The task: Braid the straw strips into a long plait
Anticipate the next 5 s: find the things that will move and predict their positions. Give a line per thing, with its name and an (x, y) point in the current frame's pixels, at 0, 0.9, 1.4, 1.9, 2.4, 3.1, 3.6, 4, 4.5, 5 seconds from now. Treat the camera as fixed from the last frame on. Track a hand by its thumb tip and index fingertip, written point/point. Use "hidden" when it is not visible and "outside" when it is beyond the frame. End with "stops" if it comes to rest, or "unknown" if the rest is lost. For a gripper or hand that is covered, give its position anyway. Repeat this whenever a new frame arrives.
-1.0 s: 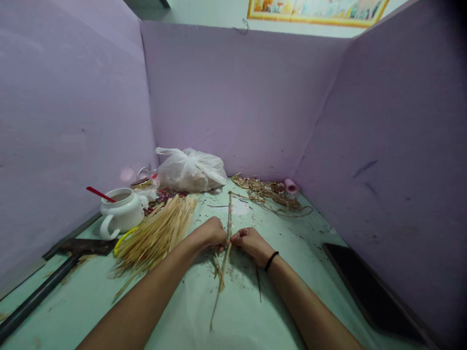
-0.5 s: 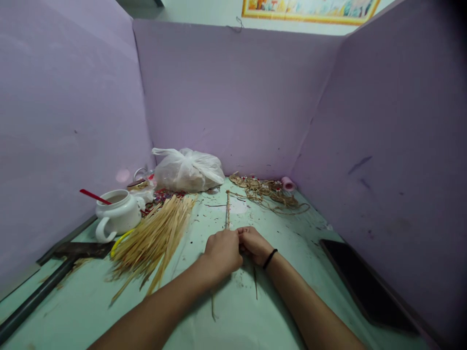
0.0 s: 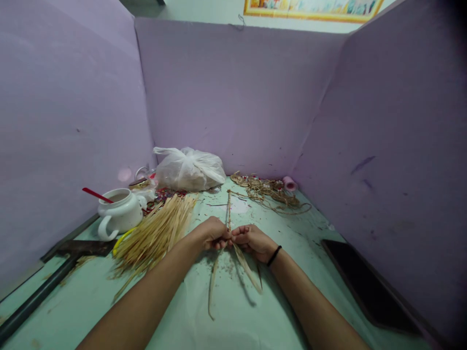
left hand: (229, 238)/(231, 243) (231, 242)/(227, 243) (230, 240)/(227, 241) (226, 243)/(223, 246) (230, 249)/(229, 253) (228, 244)/(227, 246) (228, 243)/(226, 246) (229, 241)/(228, 242) stops
right hand: (233, 242)/(232, 238) (235, 249)/(233, 253) (231, 241)/(231, 244) (232, 241)/(235, 243) (233, 244)/(233, 244) (233, 245)/(234, 246) (232, 250)/(233, 255) (231, 241)/(233, 244) stops

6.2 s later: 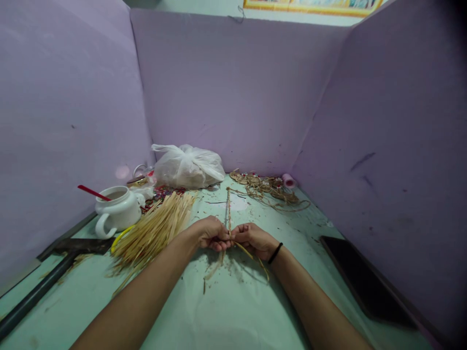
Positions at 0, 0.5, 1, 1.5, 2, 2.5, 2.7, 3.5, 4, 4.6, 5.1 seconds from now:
long straw strip: hidden hidden hidden hidden (179, 234) (182, 226) (186, 218) (193, 158) (203, 141) (219, 185) outside
right hand: (229, 240)/(231, 240) (245, 251)/(245, 251) (233, 211)/(234, 211) (189, 220)/(191, 220) (196, 202)/(196, 201) (197, 185)/(204, 184) (200, 177)/(203, 181) (218, 131)/(212, 137) (218, 122)/(210, 132) (223, 114)/(223, 126) outside

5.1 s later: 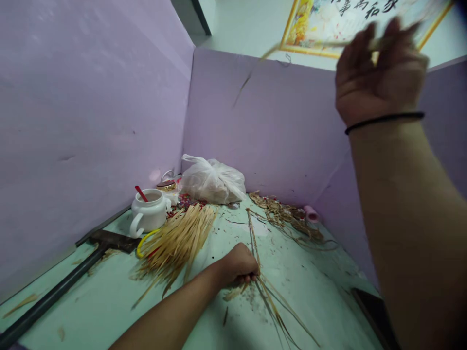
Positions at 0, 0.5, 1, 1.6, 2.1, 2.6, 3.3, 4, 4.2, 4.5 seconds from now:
long straw strip: (299, 46) (256, 196) (342, 233) (307, 314) (304, 320) (306, 318) (276, 334) (245, 328) (238, 326) (242, 329)
right hand: (387, 42)/(353, 46) (264, 186)/(270, 194) (288, 181)/(294, 191) (273, 272)/(276, 287) (269, 268)/(269, 279) (269, 277)/(269, 279) (265, 270)/(268, 271) (262, 269)/(273, 277) (260, 272)/(268, 279) (261, 275)/(264, 275)

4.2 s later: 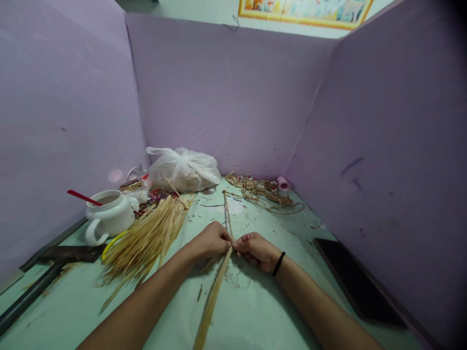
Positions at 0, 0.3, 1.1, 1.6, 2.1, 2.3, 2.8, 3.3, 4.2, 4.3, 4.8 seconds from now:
long straw strip: (212, 299) (216, 301) (218, 304) (216, 304) (215, 303) (216, 304) (218, 304) (218, 304) (192, 309) (184, 308) (232, 326)
left hand: (228, 248)/(232, 254) (225, 251)/(224, 254) (232, 250)/(237, 252) (234, 251)/(236, 254) (236, 250)/(235, 252) (238, 249)/(236, 253) (236, 249)/(234, 253) (236, 249)/(236, 250) (230, 254)/(230, 257) (231, 254)/(230, 258) (243, 270)/(241, 270)
right hand: (232, 247)/(238, 252) (232, 249)/(235, 249) (232, 249)/(237, 252) (236, 250)/(238, 250) (238, 251)/(239, 252) (240, 250)/(242, 254) (238, 258)/(236, 262) (236, 248)/(237, 250) stops

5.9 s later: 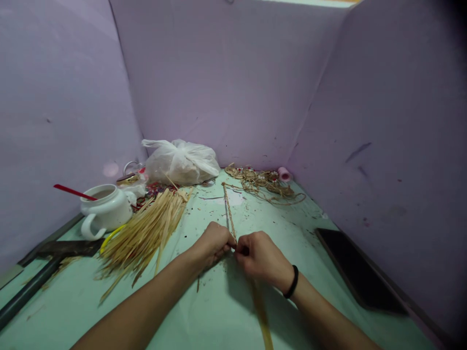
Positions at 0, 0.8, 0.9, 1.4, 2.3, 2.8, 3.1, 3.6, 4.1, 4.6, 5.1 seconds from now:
long straw strip: (260, 307) (269, 303) (270, 303) (262, 298) (264, 299) (265, 304) (265, 305) (266, 305) (266, 305) (261, 305) (269, 305)
long straw strip: hidden hidden hidden (163, 241) (185, 253) (186, 262) (198, 263) (187, 261) (190, 263) (239, 302) (260, 294)
left hand: (235, 246)/(230, 244) (233, 246)/(231, 247) (231, 247)/(230, 250) (174, 201)/(176, 201) (196, 247)/(196, 247) (217, 250)/(217, 248) (216, 254)/(217, 255) (218, 244)/(218, 246) (225, 247)/(223, 249) (231, 248)/(230, 250) (237, 248)/(235, 246)
right hand: (241, 254)/(239, 261) (233, 242)/(238, 249) (232, 242)/(239, 248) (229, 241)/(234, 247) stops

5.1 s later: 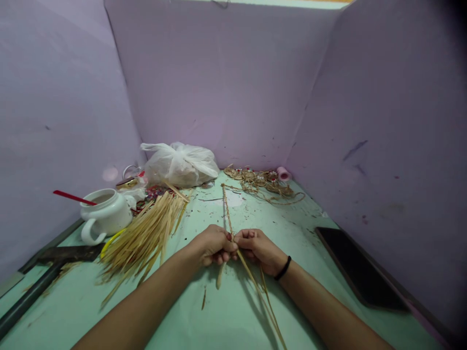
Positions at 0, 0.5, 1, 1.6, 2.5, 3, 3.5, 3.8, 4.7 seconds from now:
long straw strip: (270, 306) (270, 307) (278, 311) (286, 308) (276, 305) (207, 302) (214, 312) (206, 321) (205, 306)
long straw strip: (260, 296) (286, 292) (279, 296) (265, 303) (280, 301) (279, 299) (265, 311) (261, 310) (266, 309)
left hand: (236, 250)/(235, 248) (232, 248)/(235, 250) (231, 247)/(230, 248) (235, 245)/(230, 245) (230, 248)/(228, 248) (228, 250)/(229, 251) (232, 257)/(231, 263) (237, 261)/(233, 267) (227, 249)/(226, 251)
right hand: (232, 242)/(235, 247) (231, 241)/(238, 249) (233, 245)/(236, 249) (238, 246)/(240, 249) (235, 248)/(239, 257) (229, 245)/(234, 251) (230, 247)/(233, 249) stops

